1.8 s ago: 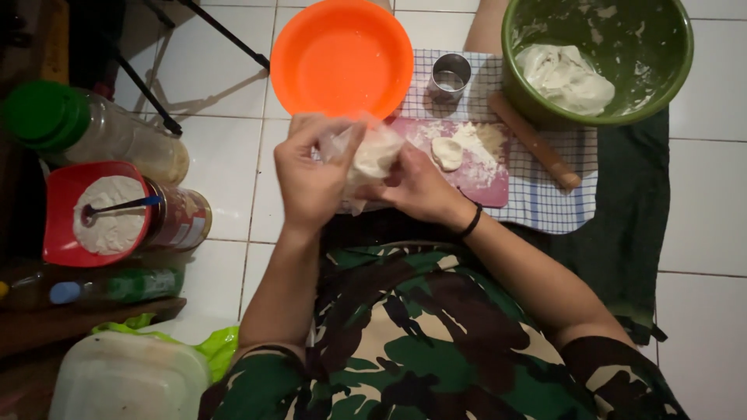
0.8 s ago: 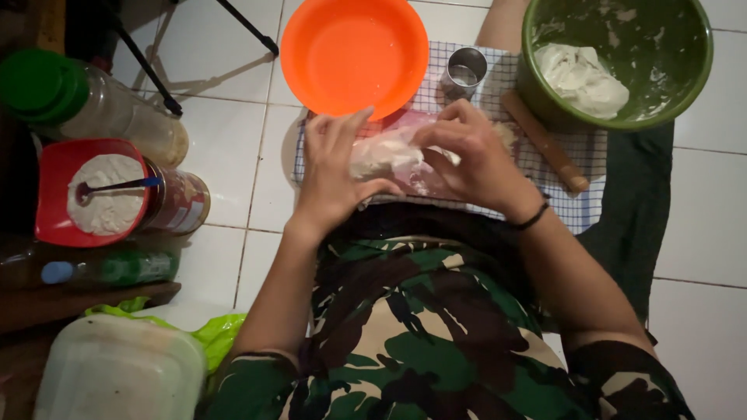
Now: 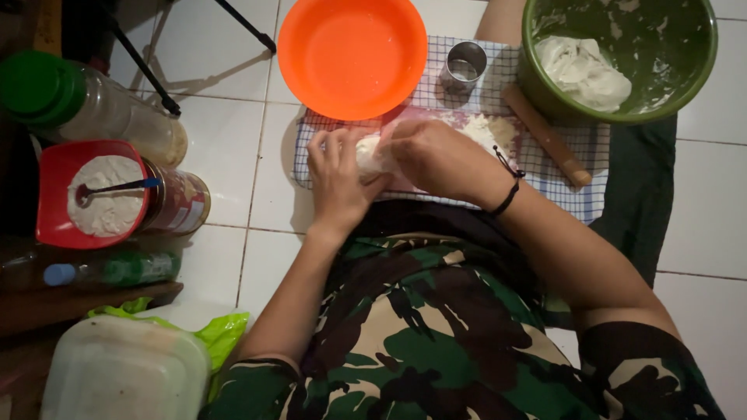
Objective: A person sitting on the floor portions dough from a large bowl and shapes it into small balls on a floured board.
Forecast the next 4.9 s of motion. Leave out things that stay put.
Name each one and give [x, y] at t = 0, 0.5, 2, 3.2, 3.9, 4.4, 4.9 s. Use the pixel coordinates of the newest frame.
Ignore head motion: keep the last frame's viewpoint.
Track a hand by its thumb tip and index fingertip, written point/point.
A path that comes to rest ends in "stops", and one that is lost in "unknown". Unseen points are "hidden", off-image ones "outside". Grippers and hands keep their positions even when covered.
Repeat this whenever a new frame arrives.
clear plastic bag of flour: [373, 155] [375, 156] [382, 155] [398, 152] [359, 149] [275, 152] [222, 191]
left hand: [392, 181]/[369, 135] [394, 176]/[374, 133] [395, 181]/[372, 124] [406, 150]/[391, 141] [331, 128]/[338, 130] [218, 138]/[225, 151] [194, 198]/[195, 190]
right hand: [390, 161]/[401, 165] [395, 163]/[396, 159] [413, 155]/[407, 156] [486, 144]/[478, 137] [494, 121]/[488, 129] [487, 125]/[481, 128] [487, 132]/[479, 125]

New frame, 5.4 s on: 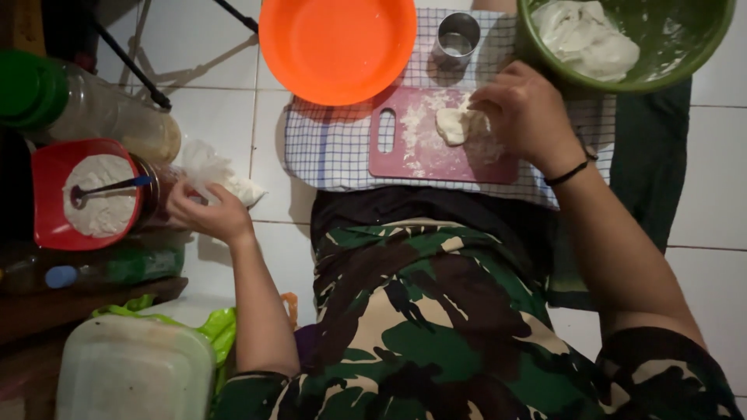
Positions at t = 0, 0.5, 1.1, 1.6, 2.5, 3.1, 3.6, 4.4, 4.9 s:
small piece of white dough: [452, 125] [448, 123] [456, 117] [454, 113] [455, 111] [446, 111] [443, 113] [449, 113] [443, 110]
left hand: [208, 188]/[189, 181] [430, 103]/[424, 68] [456, 103]/[455, 87] [449, 117]/[448, 108] [451, 117]/[446, 107] [444, 104]/[441, 105] [439, 106]/[437, 106] [446, 117]/[438, 116] [440, 108]/[437, 101]
right hand: [481, 104]/[476, 101] [456, 146]/[450, 112] [457, 131]/[452, 123] [453, 117]/[469, 96] [455, 117]/[456, 110] [450, 128]/[458, 105] [434, 135]/[448, 94] [440, 130]/[449, 116] [448, 123]/[453, 112]

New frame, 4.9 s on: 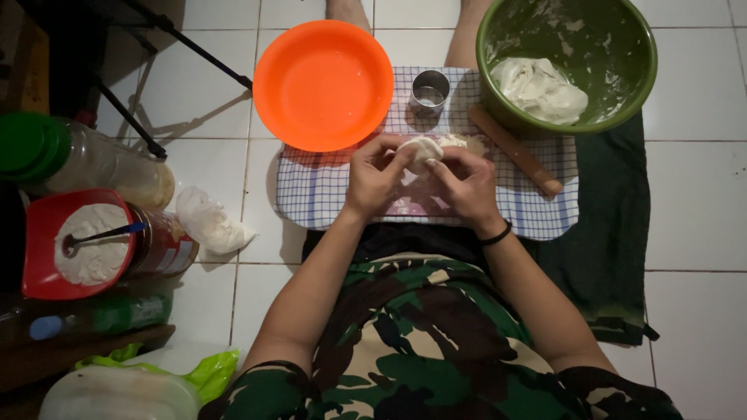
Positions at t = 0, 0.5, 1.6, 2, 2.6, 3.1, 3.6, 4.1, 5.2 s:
left hand: [417, 152]/[415, 145] [431, 162]/[421, 130] [423, 161]/[415, 139] [424, 156]/[420, 139] [434, 167]/[429, 143] [426, 158]/[419, 152] [427, 162]/[425, 152] [419, 156]/[419, 136] [417, 147]/[418, 144]
right hand: [426, 164]/[430, 154] [424, 163]/[440, 131] [433, 160]/[433, 148] [429, 159]/[434, 135] [428, 159]/[431, 154] [424, 164]/[429, 152] [426, 162]/[428, 155] [433, 154]/[436, 147] [417, 170]/[433, 131]

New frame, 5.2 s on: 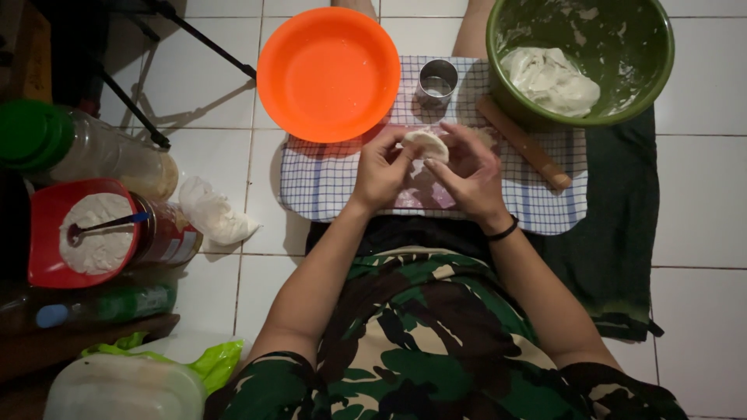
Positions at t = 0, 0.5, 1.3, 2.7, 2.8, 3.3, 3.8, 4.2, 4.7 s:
left hand: [422, 140]/[423, 137] [435, 155]/[431, 142] [424, 145]/[423, 137] [424, 146]/[420, 129] [416, 140]/[413, 127] [432, 148]/[429, 134] [418, 139]/[428, 138] [440, 160]/[430, 125] [423, 148]/[423, 134]
right hand: [421, 163]/[438, 123] [436, 151]/[453, 124] [434, 156]/[441, 145] [422, 163]/[439, 125] [428, 151]/[445, 113] [431, 152]/[435, 136] [446, 145]/[446, 134] [435, 151]/[439, 141] [414, 175]/[425, 144]

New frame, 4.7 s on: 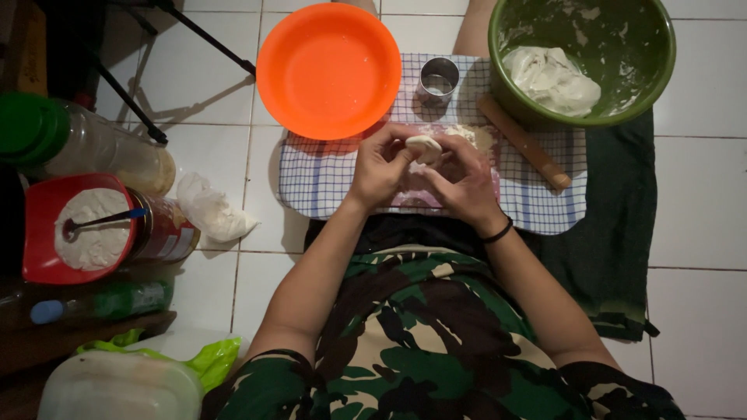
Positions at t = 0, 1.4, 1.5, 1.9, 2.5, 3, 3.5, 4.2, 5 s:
small piece of white dough: [424, 148] [443, 143] [444, 142] [443, 142] [434, 155] [427, 150] stops
left hand: [424, 146]/[424, 132] [437, 159]/[433, 144] [437, 160]/[434, 148] [431, 152]/[428, 138] [439, 167]/[430, 134] [435, 158]/[426, 144] [423, 139]/[425, 133] [430, 156]/[427, 139] [424, 143]/[424, 132]
right hand: [415, 173]/[426, 143] [439, 154]/[441, 141] [440, 152]/[444, 141] [436, 151]/[438, 147] [441, 153]/[442, 146] [432, 157]/[427, 148] [435, 154]/[434, 146] [439, 151]/[440, 141] [439, 157]/[439, 137]

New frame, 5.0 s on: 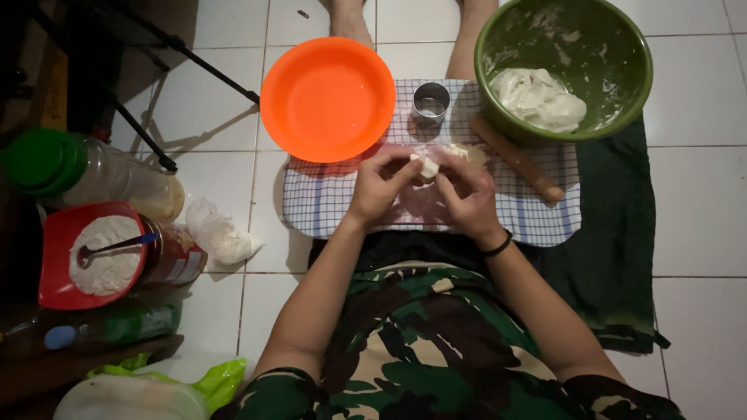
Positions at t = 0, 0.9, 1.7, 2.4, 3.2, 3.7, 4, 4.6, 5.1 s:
small piece of white dough: [425, 166] [427, 174] [439, 162] [426, 164] [424, 166] [427, 166] [421, 173] [433, 161] [428, 166]
left hand: [420, 163]/[420, 153] [426, 171]/[424, 167] [430, 171]/[428, 164] [420, 167]/[416, 159] [421, 174]/[421, 159] [425, 190]/[418, 157] [421, 176]/[419, 163] [424, 173]/[416, 161] [425, 177]/[419, 168]
right hand: [435, 175]/[433, 157] [427, 176]/[430, 172] [444, 163]/[444, 153] [422, 176]/[425, 150] [421, 174]/[423, 163] [426, 174]/[428, 165] [420, 180]/[420, 172] [435, 164]/[436, 152] [433, 169]/[437, 153]

